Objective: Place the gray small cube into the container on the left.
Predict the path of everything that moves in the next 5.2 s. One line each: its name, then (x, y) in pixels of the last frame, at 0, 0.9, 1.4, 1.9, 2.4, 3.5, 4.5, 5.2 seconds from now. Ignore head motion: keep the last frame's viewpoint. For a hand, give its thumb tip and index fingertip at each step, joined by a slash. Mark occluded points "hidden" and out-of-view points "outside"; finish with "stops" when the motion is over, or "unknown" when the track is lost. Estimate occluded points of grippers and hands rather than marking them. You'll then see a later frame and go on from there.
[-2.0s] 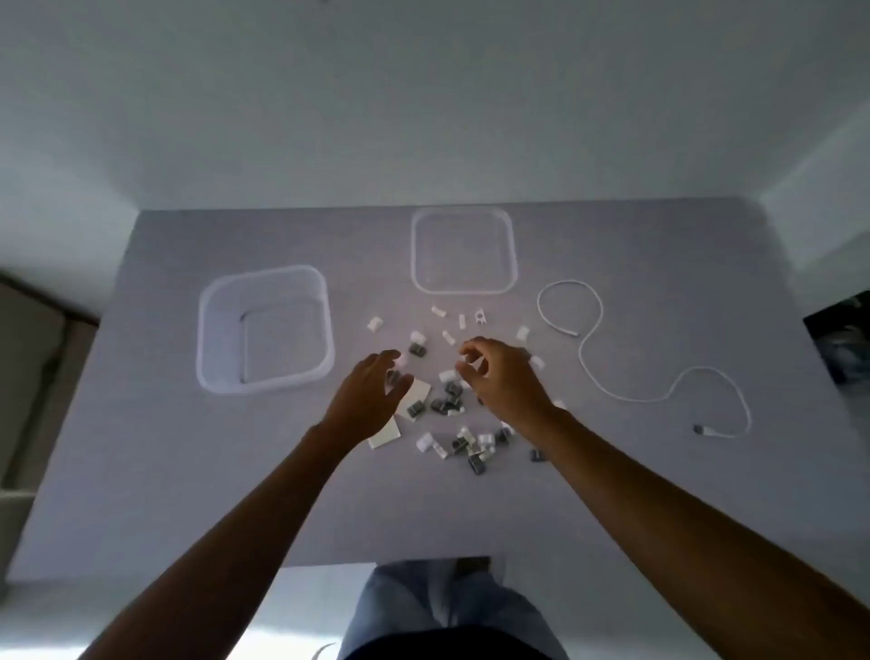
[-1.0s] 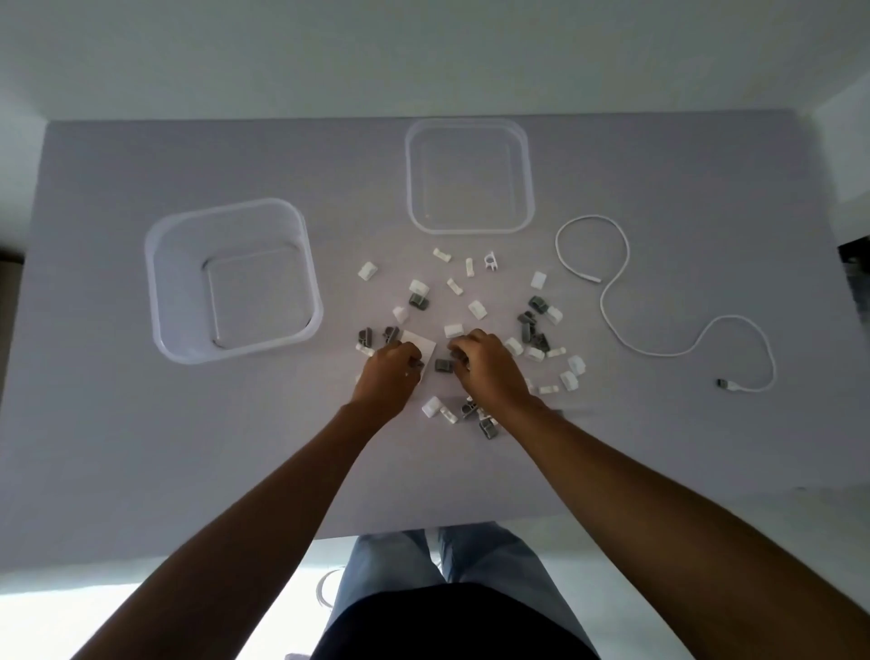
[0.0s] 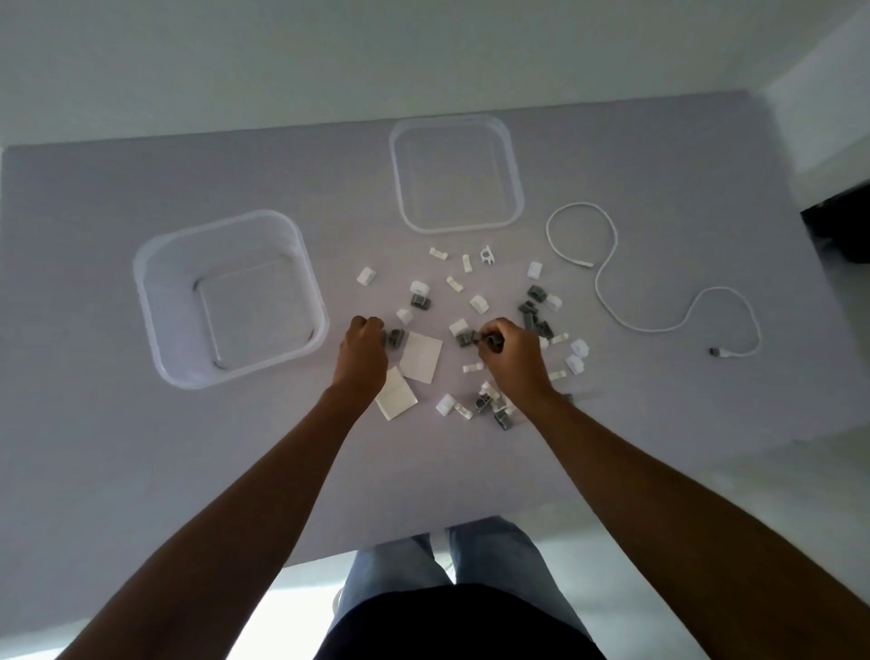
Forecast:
small gray cube: (396, 337) (396, 337) (402, 333) (407, 328) (406, 324) (440, 319) hidden hidden
small gray cube: (465, 337) (465, 337) (465, 337) (461, 339) (494, 320) (485, 312) hidden hidden
left hand: (379, 338)/(383, 332) (385, 324)/(392, 327) (415, 314)/(409, 333) (422, 328)/(397, 338) (414, 317)/(399, 337) (438, 312)/(449, 337) (439, 280)/(407, 294) (436, 294)/(411, 294)
right hand: (480, 345)/(484, 335) (473, 342)/(472, 337) (475, 313)/(481, 342) (459, 338)/(460, 335) (472, 317)/(472, 316) (457, 317)/(452, 308) (547, 310)/(550, 322) (527, 311)/(535, 313)

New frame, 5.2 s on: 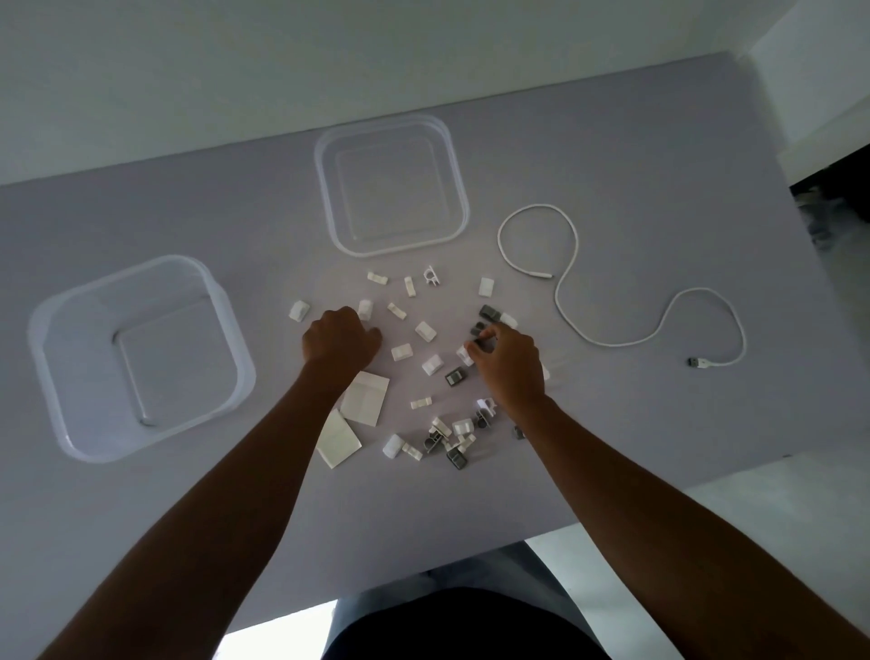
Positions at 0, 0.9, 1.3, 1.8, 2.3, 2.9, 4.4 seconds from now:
clear plastic container: (141, 358) (141, 358) (141, 358) (141, 358) (141, 358) (125, 356) (192, 358)
small gray cube: hidden hidden (393, 335) (152, 371) hidden hidden hidden
small gray cube: (485, 342) (484, 356) (485, 340) (261, 334) (174, 364) (173, 387) hidden
left hand: (373, 326)/(348, 327) (397, 322)/(390, 348) (393, 322)/(410, 343) (143, 369)/(150, 385) (164, 398)/(156, 395) (44, 364)/(42, 363) (62, 375)/(78, 390)
right hand: (473, 339)/(484, 339) (478, 355)/(484, 345) (463, 342)/(469, 339) (240, 353)/(247, 352) (165, 380)/(186, 376) (167, 402)/(182, 397) (175, 421)/(173, 400)

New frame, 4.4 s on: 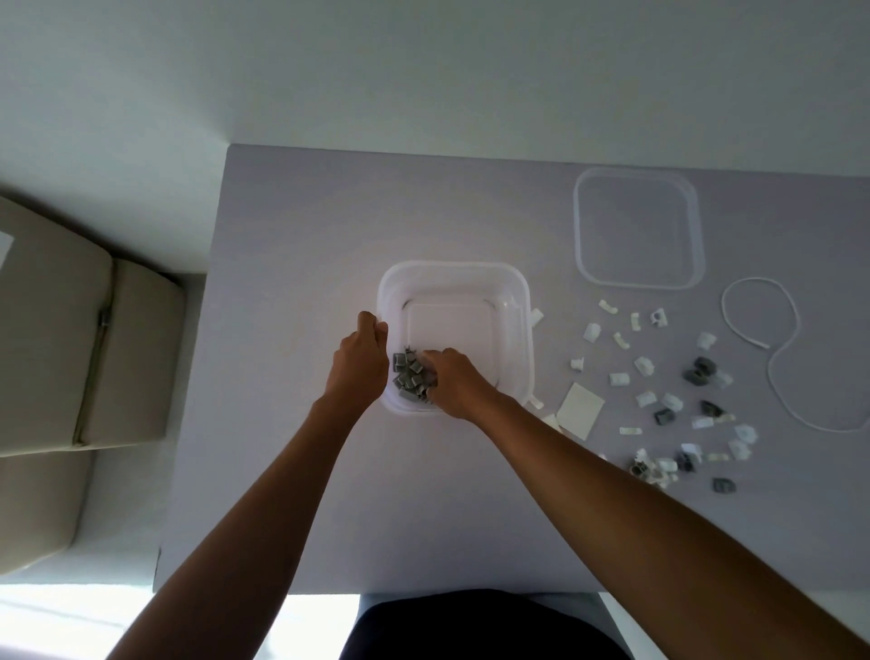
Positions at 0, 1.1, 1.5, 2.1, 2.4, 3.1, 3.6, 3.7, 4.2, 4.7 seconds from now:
small gray cube: (664, 495) (664, 495) (664, 495) (669, 504) (665, 501) (696, 426) hidden hidden hidden hidden
small gray cube: (639, 469) (639, 469) (652, 472) hidden hidden (684, 447) hidden hidden hidden hidden
small gray cube: (685, 463) (685, 463) (685, 463) (685, 470) (685, 475) (741, 432) hidden hidden hidden hidden
small gray cube: (663, 416) (663, 416) (663, 416) (663, 416) (663, 416) (666, 417) (667, 417) (663, 416) (647, 411) (693, 380)
small gray cube: (711, 408) (711, 408) (711, 408) (711, 408) (711, 408) (711, 408) (712, 410) (710, 410) (701, 411) (760, 400)
left hand: (380, 323)/(378, 338) (657, 472)/(664, 456) (662, 475)/(656, 469) (670, 504)/(673, 485) (668, 504)/(663, 488) (692, 436)/(708, 428) (693, 398)/(685, 424) (694, 402)/(676, 417) (681, 418)/(654, 403) (724, 380)/(732, 396)
right hand: (427, 386)/(420, 368) (741, 501)/(729, 479) (727, 492)/(719, 483) (702, 481)/(695, 450) (696, 479)/(690, 458) (750, 443)/(747, 437) (742, 404)/(740, 425) (727, 406)/(729, 412) (709, 412)/(720, 410) (785, 372)/(784, 390)

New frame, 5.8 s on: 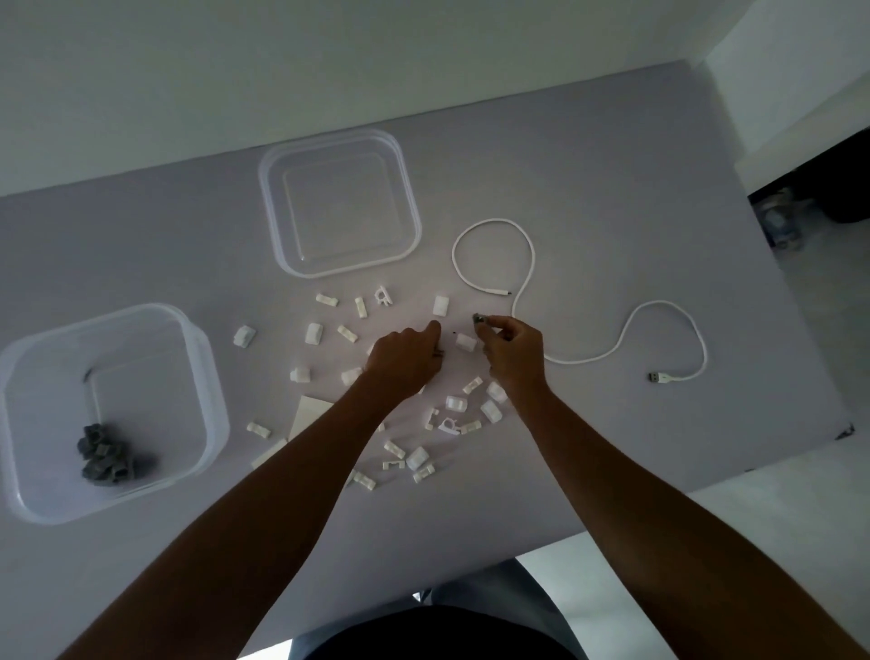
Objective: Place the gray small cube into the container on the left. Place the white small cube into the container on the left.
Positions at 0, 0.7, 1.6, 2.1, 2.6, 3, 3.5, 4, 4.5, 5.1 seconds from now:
clear plastic container: (111, 412) (111, 412) (111, 412) (111, 412) (126, 403) (133, 401) (109, 410) stops
small gray cube: (438, 352) (208, 364) hidden hidden hidden hidden hidden hidden hidden hidden
small gray cube: (480, 321) (319, 343) (141, 429) hidden hidden hidden hidden hidden hidden hidden
left hand: (440, 347)/(430, 331) (207, 370)/(185, 390) (103, 451)/(105, 442) outside outside outside (40, 416)/(26, 392) (283, 404)/(289, 380) (308, 374)/(308, 363) (363, 374)/(348, 363)
right hand: (478, 321)/(479, 325) (321, 323)/(311, 342) (133, 407)/(152, 428) (88, 436)/(105, 447) (81, 462)/(87, 426) (104, 463)/(101, 439) (121, 426)/(113, 411) (375, 433)/(364, 430) (412, 407)/(398, 396) (405, 389)/(391, 376)

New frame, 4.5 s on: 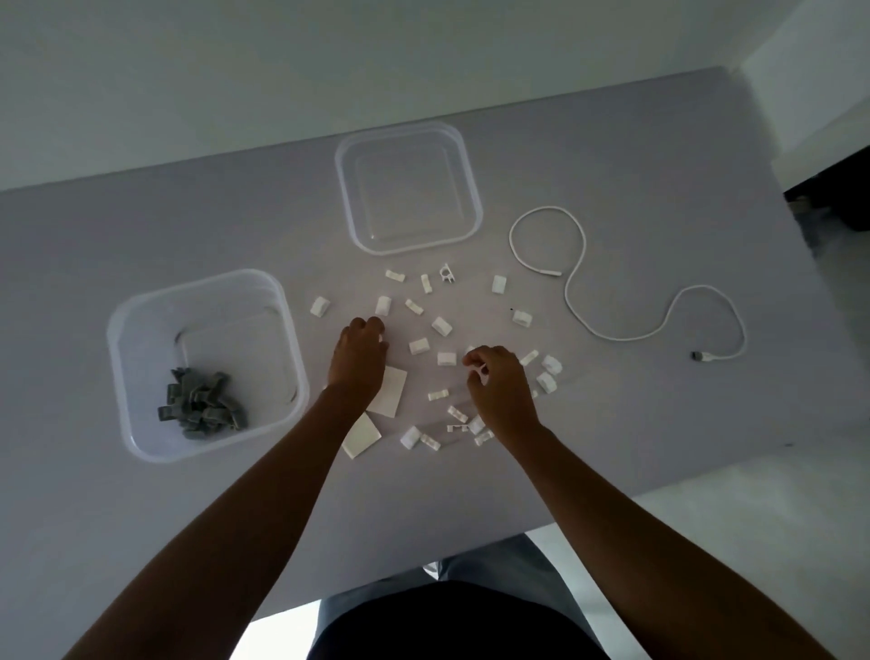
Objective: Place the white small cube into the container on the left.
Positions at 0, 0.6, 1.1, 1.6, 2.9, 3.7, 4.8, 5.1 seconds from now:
small white cube: (419, 346) (421, 345) (403, 341) (385, 336) hidden hidden hidden hidden
small white cube: (470, 354) (468, 353) (466, 345) (464, 337) hidden hidden hidden hidden
small white cube: (446, 358) (446, 358) (441, 360) (452, 314) hidden hidden hidden hidden
small white cube: (383, 305) (383, 305) (383, 305) (383, 305) hidden hidden (438, 303) (461, 273)
small white cube: (319, 306) (319, 306) (319, 306) (319, 306) (319, 306) hidden (440, 283) (461, 253)
small white cube: (446, 274) (446, 274) (446, 274) (446, 274) (455, 291) hidden hidden hidden
left hand: (382, 341)/(380, 332) (432, 343)/(417, 333) (405, 324)/(401, 341) (394, 329)/(393, 326) (393, 301)/(375, 311) (336, 306)/(321, 301) (448, 279)/(468, 281) (466, 252)/(488, 251)
right hand: (479, 373)/(467, 362) (471, 358)/(457, 346) (449, 360)/(441, 357) (456, 323)/(446, 322) (446, 296)/(451, 291) (436, 323)/(446, 320) (536, 284)/(525, 284) (536, 297)/(534, 301)

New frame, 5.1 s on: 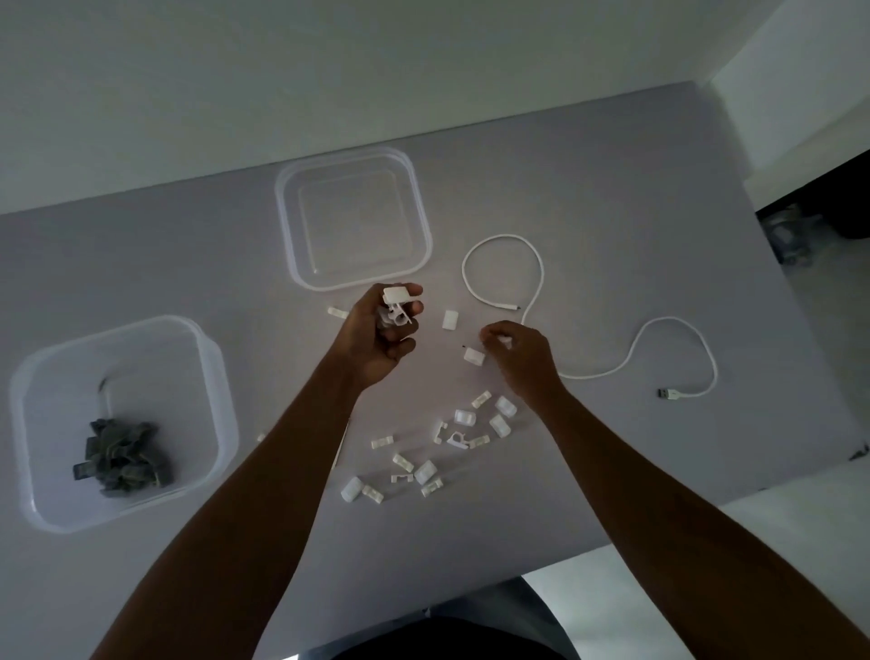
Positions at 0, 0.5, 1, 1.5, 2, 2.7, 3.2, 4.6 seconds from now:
small white cube: (396, 316) (420, 308) hidden hidden hidden hidden hidden hidden
small white cube: (396, 295) (420, 287) hidden hidden hidden hidden hidden hidden
small white cube: (473, 355) (471, 351) (506, 338) (515, 343) (371, 347) (171, 440) (183, 458) hidden
left hand: (400, 295)/(420, 295) (431, 273)/(437, 296) (455, 304)/(440, 323) (460, 312)/(439, 311) (278, 327)/(260, 356) (133, 385)/(136, 399) (166, 391)/(149, 410) (188, 389)/(192, 384)
right hand: (484, 336)/(484, 340) (464, 356)/(474, 350) (481, 332)/(490, 336) (487, 337)/(498, 343) (354, 347)/(356, 350) (165, 447)/(173, 439) (183, 465)/(189, 452) (317, 420)/(310, 424)

